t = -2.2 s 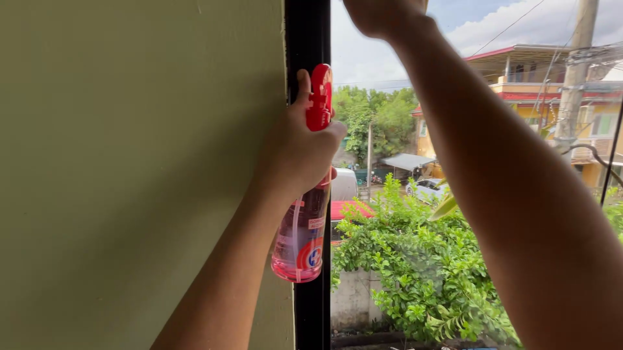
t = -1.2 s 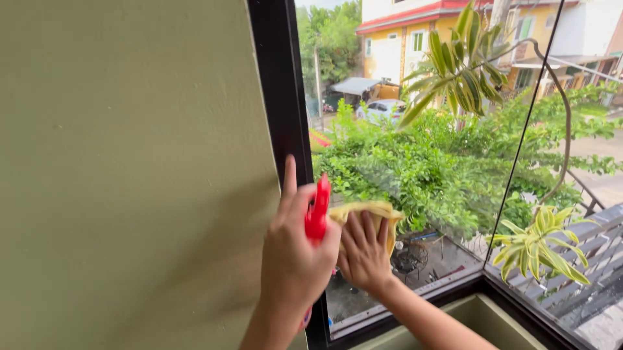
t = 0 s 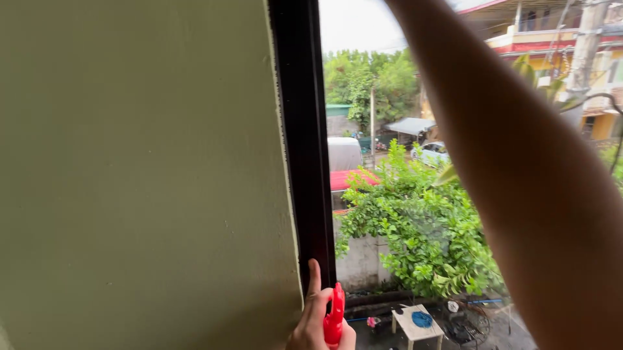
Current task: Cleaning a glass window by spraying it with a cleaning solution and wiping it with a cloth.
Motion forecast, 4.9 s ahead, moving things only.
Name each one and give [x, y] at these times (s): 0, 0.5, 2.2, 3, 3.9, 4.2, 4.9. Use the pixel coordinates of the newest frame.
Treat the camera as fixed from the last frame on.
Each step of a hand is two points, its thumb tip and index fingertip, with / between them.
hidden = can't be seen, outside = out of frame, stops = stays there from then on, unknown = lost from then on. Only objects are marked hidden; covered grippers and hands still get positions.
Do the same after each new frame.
red-topped spray bottle: [334, 326] [334, 339] [313, 335] [313, 345] [290, 291] [278, 294] [275, 293]
yellow cloth: hidden hidden hidden [435, 127] [477, 280] [525, 51] [510, 214]
left hand: [335, 323]/[332, 296] [335, 329]/[332, 299] [317, 333]/[315, 319] [329, 341]/[326, 315] [307, 274]/[300, 249] [298, 286]/[271, 236] [297, 283]/[288, 252]

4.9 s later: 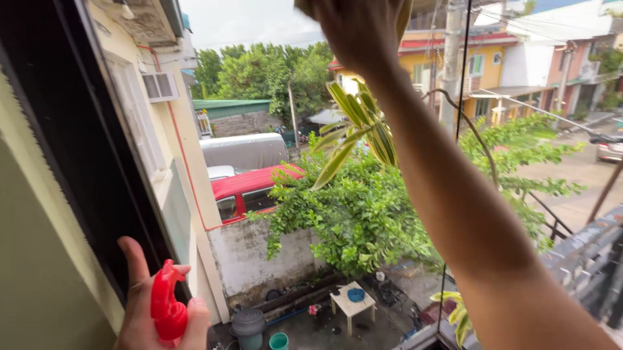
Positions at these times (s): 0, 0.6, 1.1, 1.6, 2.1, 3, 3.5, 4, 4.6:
red-topped spray bottle: [169, 317] [160, 322] [149, 332] [130, 320] [129, 338] outside outside outside outside
yellow cloth: [390, 184] [400, 282] [424, 195] hidden hidden [460, 333] [408, 250] [262, 194] outside
left hand: [195, 299]/[179, 268] [187, 306]/[175, 278] [184, 310]/[149, 268] [162, 308]/[155, 298] [167, 321]/[161, 300] outside outside outside outside

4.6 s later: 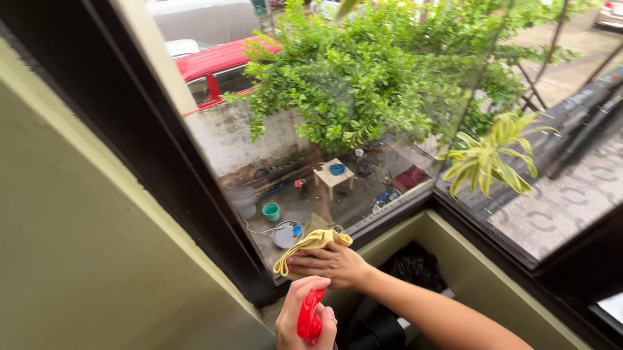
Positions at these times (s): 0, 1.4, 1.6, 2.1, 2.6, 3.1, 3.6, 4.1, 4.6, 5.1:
red-topped spray bottle: [311, 323] [527, 244] [528, 193] [564, 154] outside outside outside [589, 69] [566, 98] [543, 124]
yellow cloth: [311, 247] outside [522, 335] [547, 287] outside hidden hidden outside outside outside
left hand: [324, 311]/[325, 284] [579, 223]/[566, 205] [576, 163]/[567, 149] outside/[612, 112] outside unknown
right hand: [315, 280]/[288, 268] outside/[537, 327] [591, 338]/[533, 314] [622, 281]/[567, 263] outside unknown

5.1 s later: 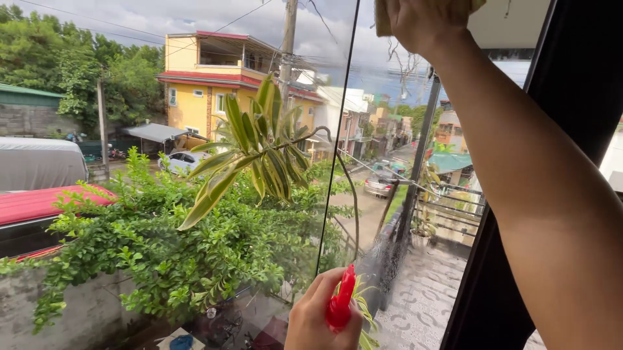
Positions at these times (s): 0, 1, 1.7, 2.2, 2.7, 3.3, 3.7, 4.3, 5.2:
red-topped spray bottle: [339, 313] [346, 321] [344, 301] [337, 287] [281, 270] [307, 277] [309, 293] [308, 330] outside
yellow cloth: [407, 115] [389, 37] outside outside outside outside outside [520, 40] [470, 102]
left hand: [350, 305]/[347, 273] [355, 316]/[355, 280] [351, 300]/[346, 290] [346, 284]/[344, 267] [296, 274]/[292, 264] [331, 266]/[280, 228] [325, 292]/[302, 254] [326, 336]/[304, 291] outside/[290, 310]

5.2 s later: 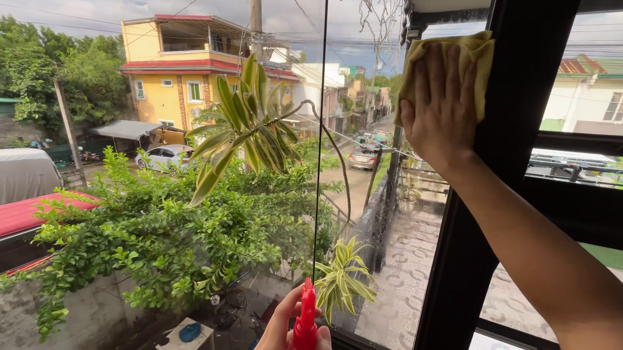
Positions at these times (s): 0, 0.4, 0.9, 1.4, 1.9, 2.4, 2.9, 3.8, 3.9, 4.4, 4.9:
red-topped spray bottle: [306, 326] [311, 336] [310, 348] outside outside outside outside outside outside outside outside
yellow cloth: [445, 81] [357, 116] [430, 141] [348, 162] [420, 202] [355, 210] [414, 240] [417, 283] [420, 280] [356, 270] [407, 306]
left hand: [321, 324]/[299, 282] [325, 327]/[304, 287] [324, 344]/[304, 295] outside/[299, 310] outside/[302, 321] outside/[324, 335] outside outside outside outside outside
right hand: [401, 101]/[416, 55] [328, 134]/[328, 99] [390, 166]/[399, 131] [322, 182]/[320, 152] [388, 229]/[390, 197] [331, 232]/[323, 203] [389, 272]/[381, 240] [420, 315]/[390, 287] [414, 315]/[388, 287] [349, 307]/[329, 279] [414, 344]/[380, 318]

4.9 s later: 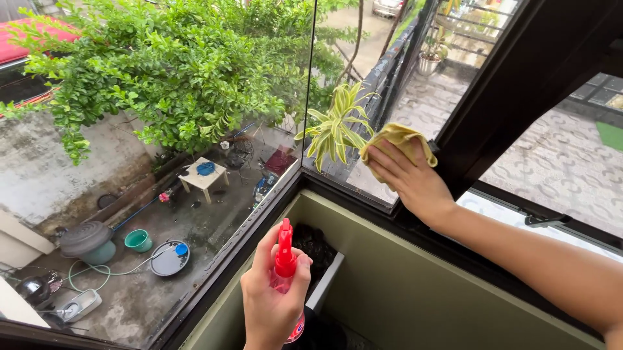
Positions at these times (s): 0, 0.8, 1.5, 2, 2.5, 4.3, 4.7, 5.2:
red-topped spray bottle: [285, 275] [280, 285] [271, 296] [277, 273] [288, 256] outside outside outside
yellow cloth: [398, 150] [376, 168] [326, 161] [327, 83] hidden hidden outside outside
left hand: [303, 258]/[286, 224] [297, 266]/[278, 236] [287, 278]/[265, 249] [293, 264]/[271, 231] [302, 250]/[282, 220] outside outside outside
right hand: [397, 183]/[369, 158] [385, 191]/[351, 173] [323, 192]/[309, 169] [338, 107]/[324, 99] unknown

